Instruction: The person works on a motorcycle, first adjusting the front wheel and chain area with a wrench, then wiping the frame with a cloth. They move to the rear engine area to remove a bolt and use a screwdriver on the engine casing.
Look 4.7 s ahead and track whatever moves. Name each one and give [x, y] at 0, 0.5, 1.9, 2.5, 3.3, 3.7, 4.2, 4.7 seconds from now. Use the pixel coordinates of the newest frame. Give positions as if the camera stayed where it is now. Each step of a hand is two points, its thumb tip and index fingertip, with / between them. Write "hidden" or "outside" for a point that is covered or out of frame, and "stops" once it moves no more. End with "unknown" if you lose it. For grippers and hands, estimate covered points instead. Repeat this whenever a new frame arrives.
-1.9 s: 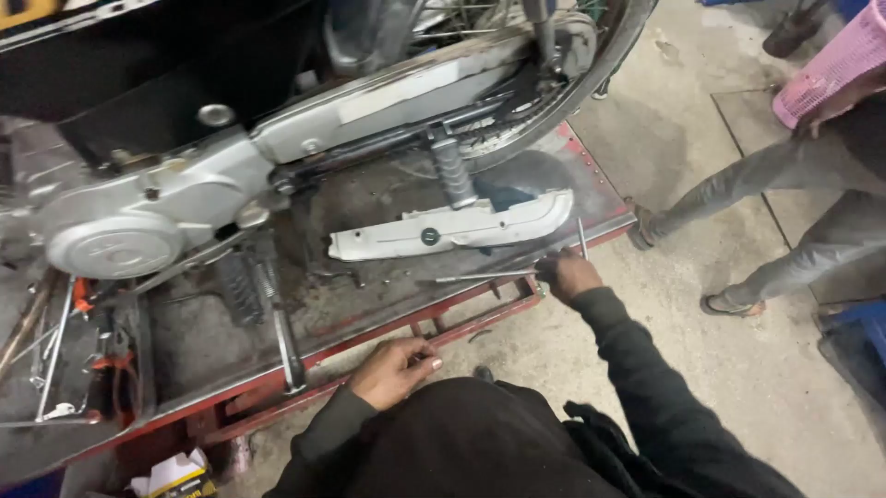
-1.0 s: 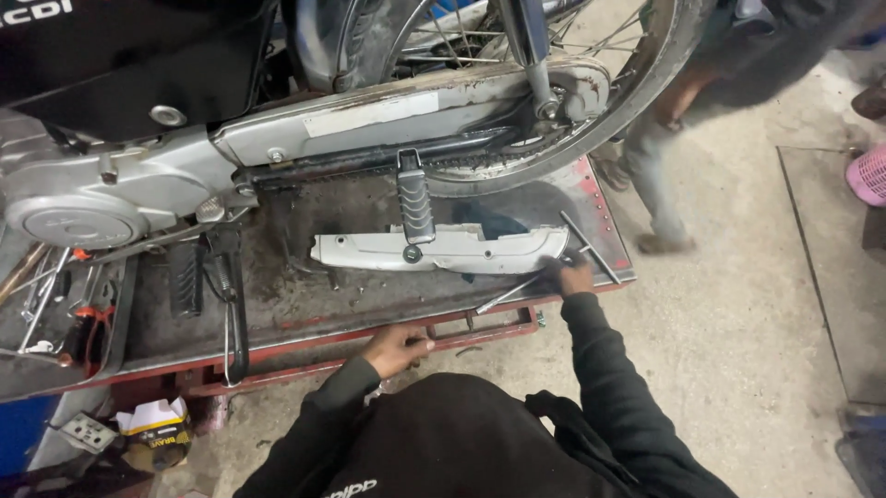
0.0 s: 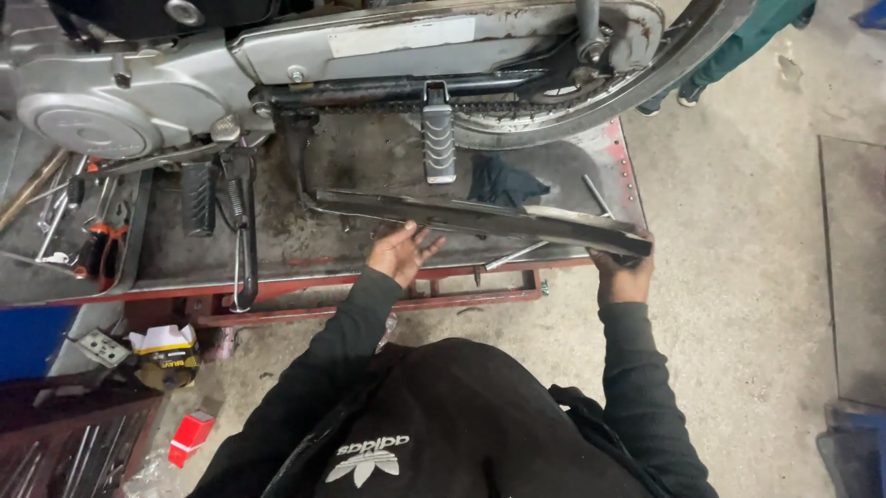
silver lower chain cover: [478, 221] [464, 204] [452, 129] [456, 114] [456, 103] [454, 103] stops
left hand: [417, 227]/[413, 225] [402, 207]/[377, 208] [325, 119]/[333, 140] [473, 29]/outside [480, 59]/[459, 17] [475, 60]/[462, 22] [471, 60]/[465, 13] [471, 60]/[467, 15]
right hand: [588, 246]/[626, 223] [592, 199]/[624, 209] [583, 98]/[603, 113] [594, 88]/[603, 85] [598, 77]/[610, 72] [600, 74]/[610, 66] [595, 76]/[608, 74] [579, 100]/[601, 90]

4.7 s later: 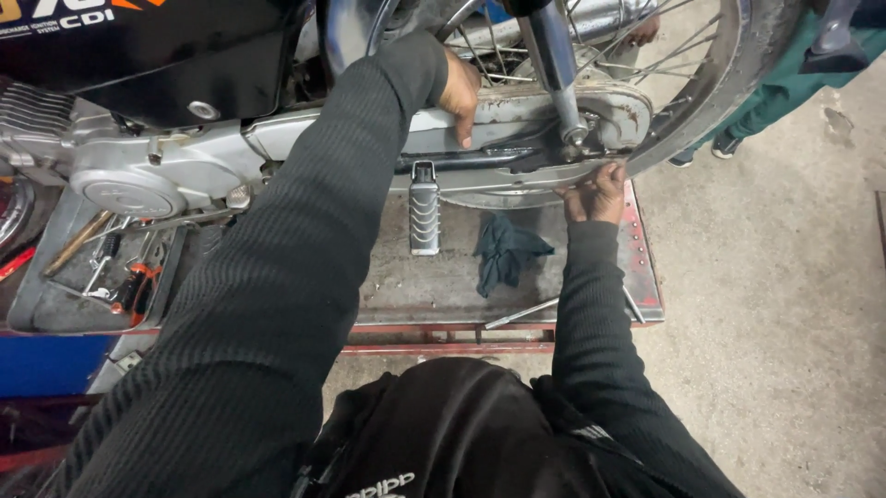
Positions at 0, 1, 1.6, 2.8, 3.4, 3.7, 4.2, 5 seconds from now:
left hand: [470, 147]/[471, 102] [471, 148]/[475, 116] [469, 148]/[469, 121] [477, 147]/[481, 117] [472, 154]/[469, 126] [473, 150]/[473, 127] [477, 146]/[476, 127] [477, 146]/[479, 121]
right hand: [588, 172]/[611, 164] [606, 152]/[617, 163] [611, 147]/[622, 140] [598, 158]/[628, 136] [618, 144]/[638, 132] [602, 153]/[631, 140] [619, 145]/[629, 143] [612, 146]/[623, 155]

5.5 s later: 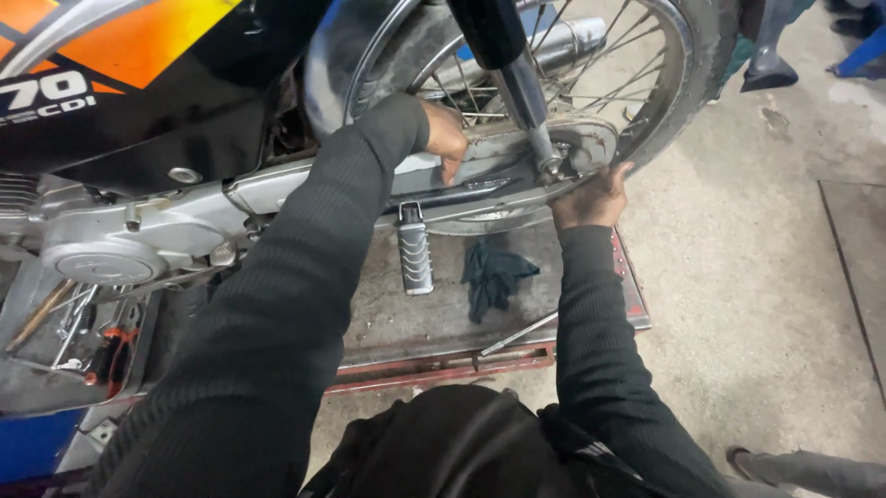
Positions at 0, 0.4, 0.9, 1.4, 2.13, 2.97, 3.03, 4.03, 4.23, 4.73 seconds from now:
silver lower chain cover: [438, 213] [440, 210] [439, 210] [438, 211] [426, 213] [420, 225] stops
left hand: [454, 188]/[443, 161] [450, 185]/[444, 157] [377, 231]/[381, 244] [384, 189]/[398, 198] [392, 193]/[392, 195] [388, 200]/[374, 220] stops
right hand: [624, 162]/[594, 140] [624, 147]/[590, 133] [624, 151]/[588, 140] [626, 148]/[585, 139] [456, 280]/[471, 285] [460, 264]/[461, 263] [474, 248]/[479, 246] [500, 212]/[505, 209] [500, 211]/[502, 209] [503, 203]/[507, 208]

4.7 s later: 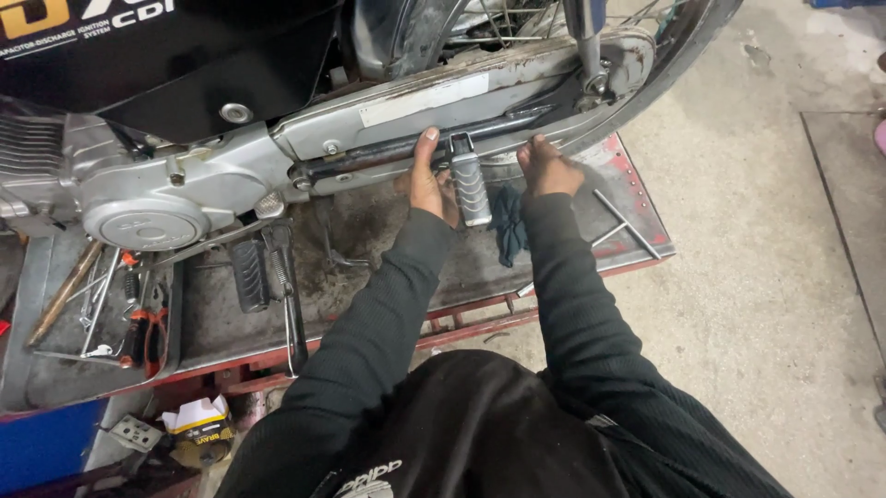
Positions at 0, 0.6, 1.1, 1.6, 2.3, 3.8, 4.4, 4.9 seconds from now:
left hand: [438, 131]/[410, 162] [438, 130]/[409, 164] [436, 128]/[412, 158] [446, 123]/[432, 146] [442, 129]/[447, 144] [436, 134]/[430, 148] [441, 130]/[431, 131] [446, 127]/[416, 154]
right hand: [535, 136]/[538, 142] [541, 139]/[536, 144] [536, 137]/[522, 144] [536, 138]/[526, 145] [532, 139]/[520, 144] [543, 139]/[536, 143] [547, 139]/[545, 145] [543, 142]/[536, 145]

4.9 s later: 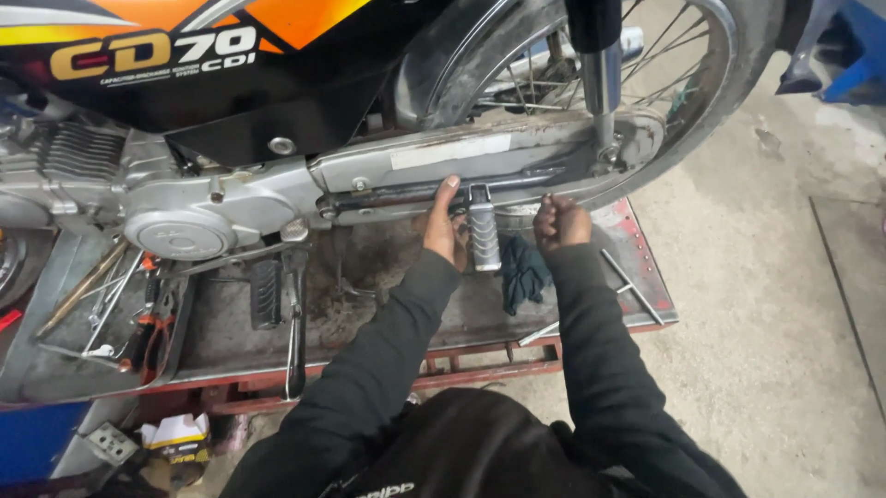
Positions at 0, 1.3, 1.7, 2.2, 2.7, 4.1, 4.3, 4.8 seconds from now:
silver lower chain cover: [483, 202] [487, 204] [480, 203] [468, 207] [465, 208] [453, 209] [456, 207] [461, 207]
left hand: [463, 175]/[433, 196] [341, 219]/[353, 225] [346, 215]/[353, 224] [336, 213]/[342, 217] [331, 215]/[341, 215] [322, 213]/[329, 211] [323, 214]/[333, 213] [326, 214]/[337, 212]
right hand: [551, 198]/[544, 200] [411, 318]/[411, 318] [394, 300]/[399, 301] [364, 225]/[369, 219] [358, 221]/[362, 220] [369, 215]/[374, 228] stops

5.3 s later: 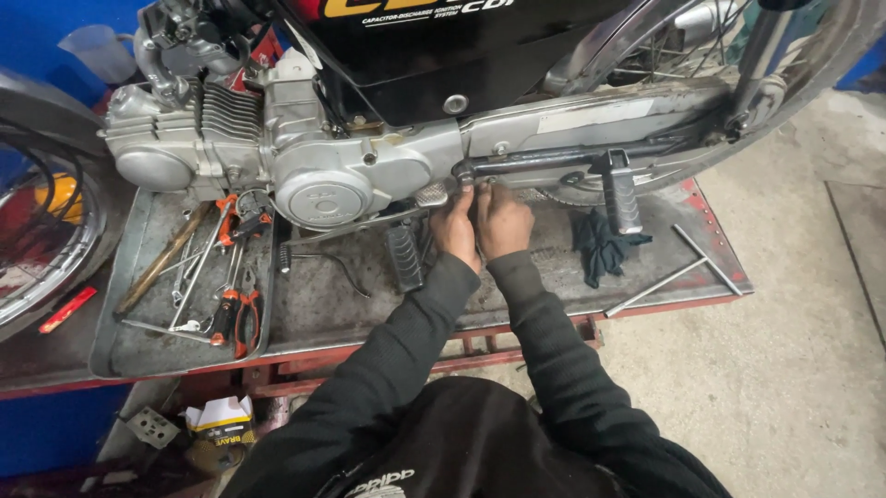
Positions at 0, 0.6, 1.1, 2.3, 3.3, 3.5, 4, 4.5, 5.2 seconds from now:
T-handle socket wrench: [660, 284] [660, 284] [660, 284] [660, 284] [660, 284] [654, 285] [669, 263] [549, 287] [510, 297]
left hand: [471, 179]/[463, 181] [471, 180]/[468, 183] [462, 177]/[469, 183] [462, 180]/[471, 187] [460, 188]/[462, 194] [465, 196]/[462, 199] [589, 279]/[593, 256] [551, 258]/[557, 251] [502, 234]/[509, 210]
right hand: [486, 188]/[491, 199] [491, 182]/[495, 191] [491, 181]/[484, 186] [495, 178]/[499, 188] [606, 260]/[606, 268] [622, 288]/[649, 287] [666, 272]/[667, 276] [606, 337]/[585, 313] [524, 380]/[536, 348]

